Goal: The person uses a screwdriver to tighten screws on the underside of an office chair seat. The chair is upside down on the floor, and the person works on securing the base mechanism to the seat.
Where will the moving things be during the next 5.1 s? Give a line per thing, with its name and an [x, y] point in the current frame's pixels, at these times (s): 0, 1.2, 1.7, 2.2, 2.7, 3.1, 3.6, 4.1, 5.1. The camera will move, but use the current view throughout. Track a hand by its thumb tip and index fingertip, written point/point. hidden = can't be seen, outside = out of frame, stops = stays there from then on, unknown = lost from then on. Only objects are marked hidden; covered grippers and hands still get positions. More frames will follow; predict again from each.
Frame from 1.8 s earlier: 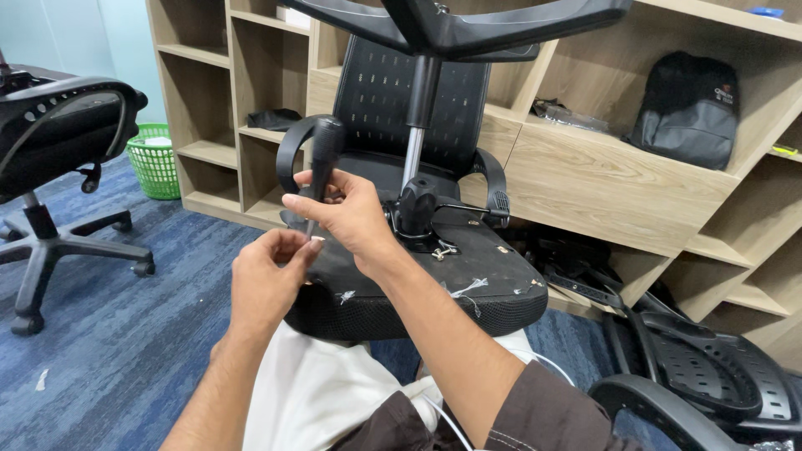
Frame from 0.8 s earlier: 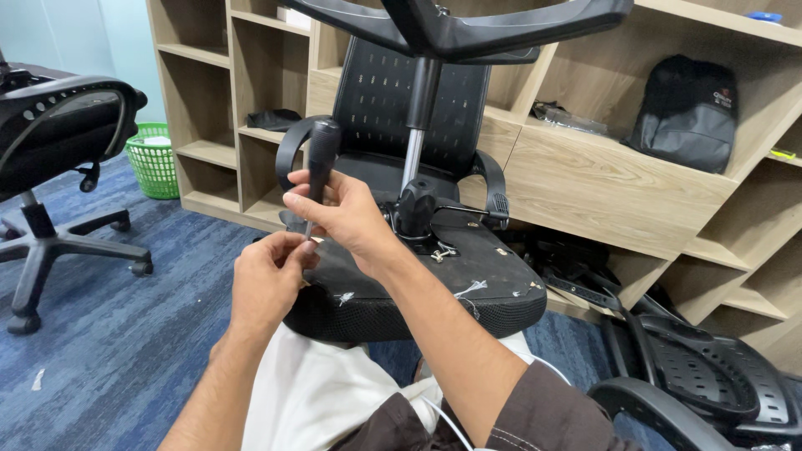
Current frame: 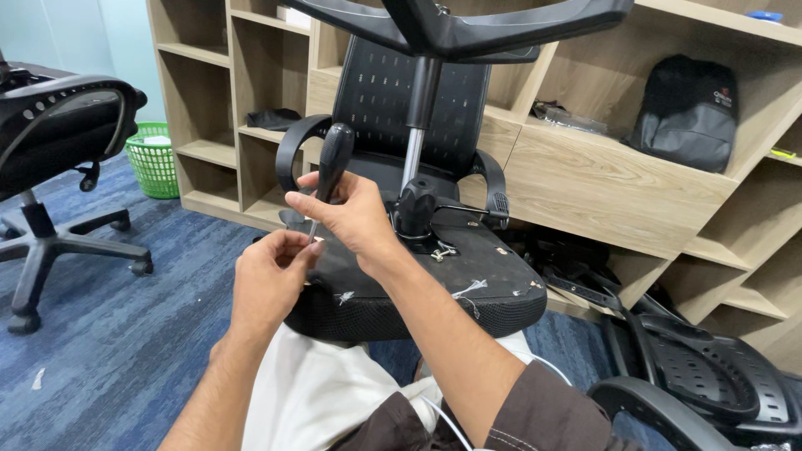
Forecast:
black-handled screwdriver: [327, 180] [303, 179] [309, 180] [321, 180] [326, 182] [315, 181] [308, 181] [288, 177] [301, 184]
right hand: [290, 199]/[300, 184] [294, 200]/[294, 175] [293, 203]/[295, 179] [291, 200]/[298, 181] [292, 200]/[301, 182] [291, 200]/[299, 181] [292, 199]/[294, 183] [291, 194]/[299, 173] [291, 140]/[283, 120]

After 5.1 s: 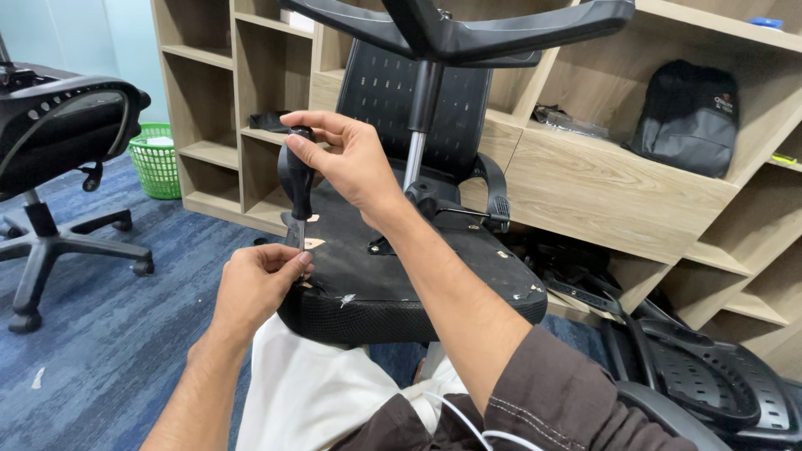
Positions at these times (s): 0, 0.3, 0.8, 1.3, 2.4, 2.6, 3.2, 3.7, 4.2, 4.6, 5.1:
right hand: [291, 145]/[284, 124] [284, 145]/[287, 121] [286, 133]/[281, 122] [282, 144]/[285, 121] [289, 138]/[281, 121] [296, 137]/[300, 122] [275, 135]/[284, 118] [299, 153]/[289, 123] [288, 146]/[304, 122] [304, 146]/[292, 118] [297, 165]/[287, 123]

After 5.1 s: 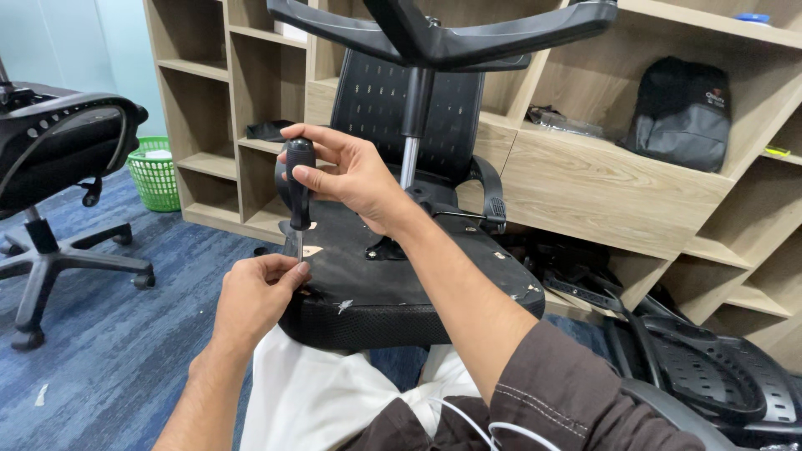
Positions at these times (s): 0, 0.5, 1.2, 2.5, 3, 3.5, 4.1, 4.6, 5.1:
black-handled screwdriver: [299, 198] [321, 198] [402, 176] [537, 218] [541, 223] [562, 226] [584, 231] stops
left hand: [304, 266]/[300, 266] [303, 266]/[301, 268] [397, 255]/[390, 251] [518, 276]/[512, 271] [526, 281]/[518, 276] [541, 285]/[533, 279] [552, 288]/[542, 283] [558, 287]/[550, 282] [558, 288]/[549, 282]
right hand: [295, 173]/[284, 132] [304, 166]/[328, 136] [391, 153]/[394, 108] [531, 200]/[534, 168] [538, 188]/[543, 175] [564, 187]/[560, 177] [588, 185]/[591, 180] [585, 182]/[580, 179] [591, 185]/[592, 181]

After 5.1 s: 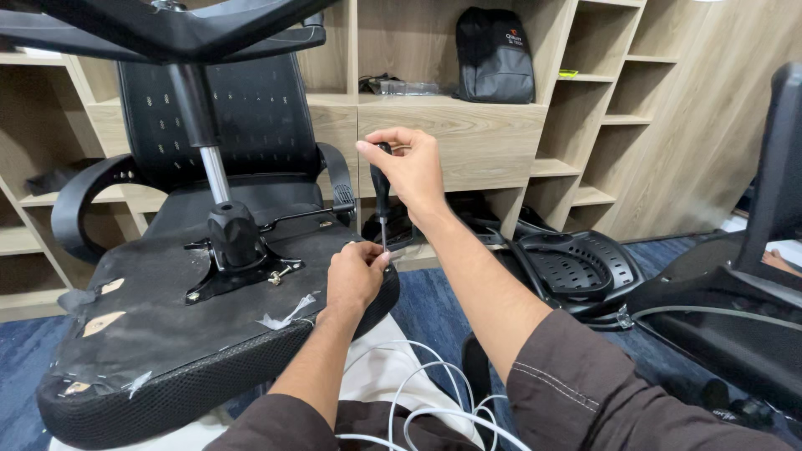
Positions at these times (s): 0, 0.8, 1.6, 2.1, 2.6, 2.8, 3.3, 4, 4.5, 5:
right hand: [364, 149]/[368, 145] [374, 147]/[378, 139] [366, 156]/[369, 145] [377, 145]/[372, 134] [382, 140]/[375, 133] [371, 148]/[372, 139] [379, 144]/[370, 135] [372, 147]/[375, 138] [382, 150]/[381, 138] [393, 141]/[385, 132]

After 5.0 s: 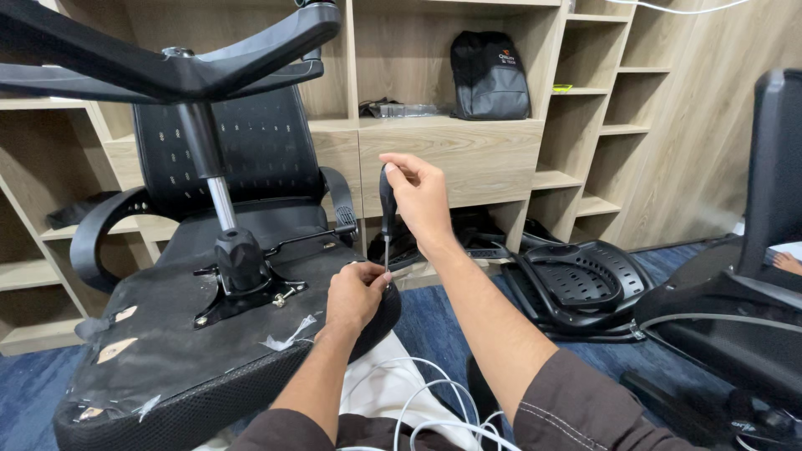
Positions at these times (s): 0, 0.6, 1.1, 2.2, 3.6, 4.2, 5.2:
right hand: [386, 165]/[378, 157] [377, 176]/[377, 163] [376, 173]/[376, 161] [370, 210]/[381, 190] [375, 179]/[387, 159] [389, 164]/[385, 148] [373, 167]/[372, 158]

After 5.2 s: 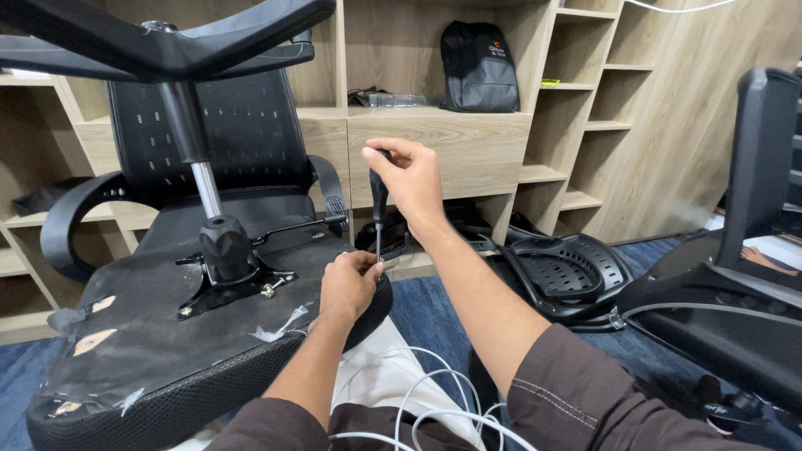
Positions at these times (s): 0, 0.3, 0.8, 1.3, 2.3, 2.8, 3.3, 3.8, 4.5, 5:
left hand: [381, 265]/[377, 261] [380, 267]/[375, 262] [381, 267]/[376, 263] [382, 262]/[375, 260] [385, 256]/[381, 244] [384, 240]/[369, 220] [390, 202]/[371, 197] stops
right hand: [368, 154]/[367, 146] [375, 155]/[379, 145] [374, 155]/[374, 145] [380, 150]/[375, 134] [371, 154]/[372, 142] [376, 147]/[368, 132] [379, 153]/[368, 145] [386, 147]/[374, 140] stops

